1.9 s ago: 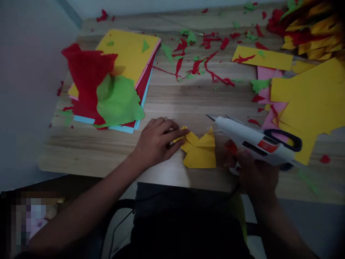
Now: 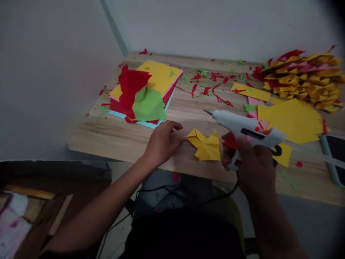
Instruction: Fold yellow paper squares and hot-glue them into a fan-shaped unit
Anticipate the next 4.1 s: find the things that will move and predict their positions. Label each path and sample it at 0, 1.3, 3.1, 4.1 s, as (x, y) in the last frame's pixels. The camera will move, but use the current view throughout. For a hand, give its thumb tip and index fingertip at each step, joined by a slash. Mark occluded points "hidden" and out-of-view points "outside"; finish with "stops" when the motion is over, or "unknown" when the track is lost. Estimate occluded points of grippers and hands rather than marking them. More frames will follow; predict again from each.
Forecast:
white hot glue gun: (249, 131) (221, 136) (223, 133) (254, 132)
left hand: (183, 138)/(179, 131) (192, 140)/(190, 126) (189, 141)/(190, 127) (190, 141)/(187, 137)
right hand: (236, 135)/(223, 139) (209, 143)/(212, 144) (210, 139)/(216, 140) (245, 135)/(236, 138)

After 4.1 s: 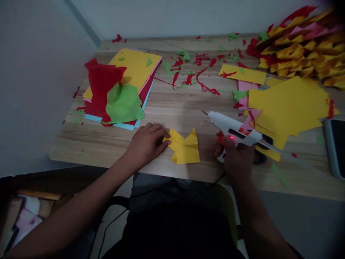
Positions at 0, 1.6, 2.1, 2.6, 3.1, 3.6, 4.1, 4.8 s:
white hot glue gun: (236, 130) (60, 128) (63, 124) (55, 129) stops
folded yellow paper unit: (183, 147) (182, 146) (182, 146) (182, 146) (178, 146) (179, 135) (184, 119) (186, 104)
left hand: (169, 142)/(167, 138) (70, 137)/(68, 136) (72, 144)/(62, 138) (49, 155)/(19, 151) (164, 147)/(161, 137) (177, 140)/(178, 127) (173, 122)/(174, 115) (180, 121)/(181, 114)
right hand: (224, 134)/(217, 137) (157, 190)/(153, 183) (212, 135)/(210, 132) (200, 136)/(201, 130) (184, 147)/(186, 138) (181, 147)/(184, 138) (205, 132)/(210, 122) (183, 125)/(184, 116)

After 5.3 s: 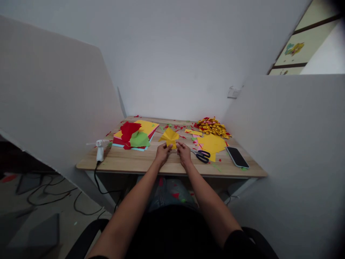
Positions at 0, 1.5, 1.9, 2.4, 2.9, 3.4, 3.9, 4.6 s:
folded yellow paper unit: (170, 138) (177, 143) (178, 144) (178, 143) (177, 145) (172, 156) (171, 149) (174, 153)
left hand: (170, 142)/(170, 142) (177, 147)/(178, 147) (176, 148)/(177, 147) (176, 148)/(177, 147) (174, 145)/(174, 145) (170, 156)/(169, 150) (140, 149)/(136, 155) (104, 161)/(97, 160)
right hand: (176, 143)/(176, 142) (178, 147)/(179, 145) (179, 147)/(179, 145) (178, 147)/(178, 145) (177, 147)/(177, 146) (175, 152)/(173, 151) (174, 149)/(171, 148) (183, 153)/(182, 150)

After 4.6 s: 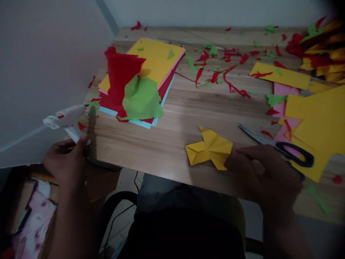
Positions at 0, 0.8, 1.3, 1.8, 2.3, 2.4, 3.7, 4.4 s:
white hot glue gun: (67, 119) (92, 122) stops
folded yellow paper unit: (210, 149) (209, 147) (202, 147) (203, 149) (207, 145) (208, 148) (207, 147) (213, 146)
left hand: (91, 141)/(81, 140) (128, 161)/(125, 167) (197, 154)/(198, 154) (198, 155)/(198, 153) (198, 157)/(197, 156) (198, 161)/(201, 161) (215, 174)/(220, 170) (211, 173)/(214, 170)
right hand: (237, 158)/(236, 153) (222, 149)/(219, 148) (206, 147)/(203, 143) (205, 143)/(204, 146) (218, 164)/(221, 166) (215, 170)/(219, 162) (218, 155)/(219, 159) (226, 157)/(226, 160)

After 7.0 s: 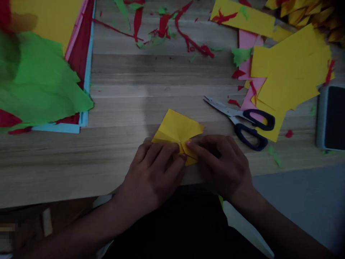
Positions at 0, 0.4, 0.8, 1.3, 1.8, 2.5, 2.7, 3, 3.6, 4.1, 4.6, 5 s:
folded yellow paper unit: (180, 135) (178, 136) (178, 136) (177, 138) (178, 138) (178, 138) (178, 138) (178, 137) (179, 132) (183, 144) (162, 134) (156, 133)
left hand: (179, 165)/(182, 160) (173, 169)/(181, 163) (162, 158)/(157, 159) (165, 160)/(163, 155) (165, 157)/(165, 153) (163, 157)/(164, 147) (163, 159)/(168, 153) (163, 158)/(169, 157) (158, 145)/(159, 147) (119, 155)/(119, 147) (159, 164)/(153, 162) (170, 154)/(171, 149)
right hand: (201, 155)/(189, 144) (200, 152)/(193, 138) (185, 162)/(180, 152) (180, 170)/(174, 157) (182, 166)/(171, 154) (186, 167)/(170, 154) (186, 167)/(172, 153) (186, 165)/(174, 156) (185, 163)/(193, 157) (162, 169)/(164, 165) (164, 167)/(168, 174) (170, 157)/(167, 159)

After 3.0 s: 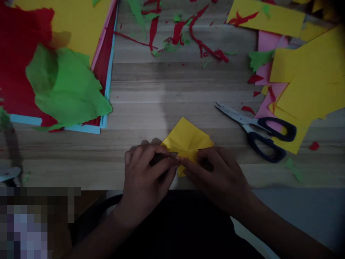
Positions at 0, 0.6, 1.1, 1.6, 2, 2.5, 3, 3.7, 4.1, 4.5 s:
folded yellow paper unit: (187, 143) (188, 139) (192, 155) (173, 146) (168, 144) (169, 141) (169, 139) (163, 134) (170, 136) (169, 135)
left hand: (172, 163)/(177, 161) (168, 151)/(168, 153) (137, 162)/(135, 154) (170, 172)/(163, 169) (179, 164)/(180, 158) (179, 162)/(173, 164) (181, 160)/(176, 162) (177, 152)/(176, 146) (181, 153)/(180, 150) (182, 155)/(180, 154)
right hand: (193, 171)/(182, 161) (192, 170)/(201, 164) (171, 176)/(173, 171) (173, 176)/(177, 181) (179, 166)/(176, 168) (185, 166)/(187, 189) (186, 161)/(186, 162) (189, 163)/(172, 162) (192, 163)/(178, 160) (187, 155)/(184, 154)

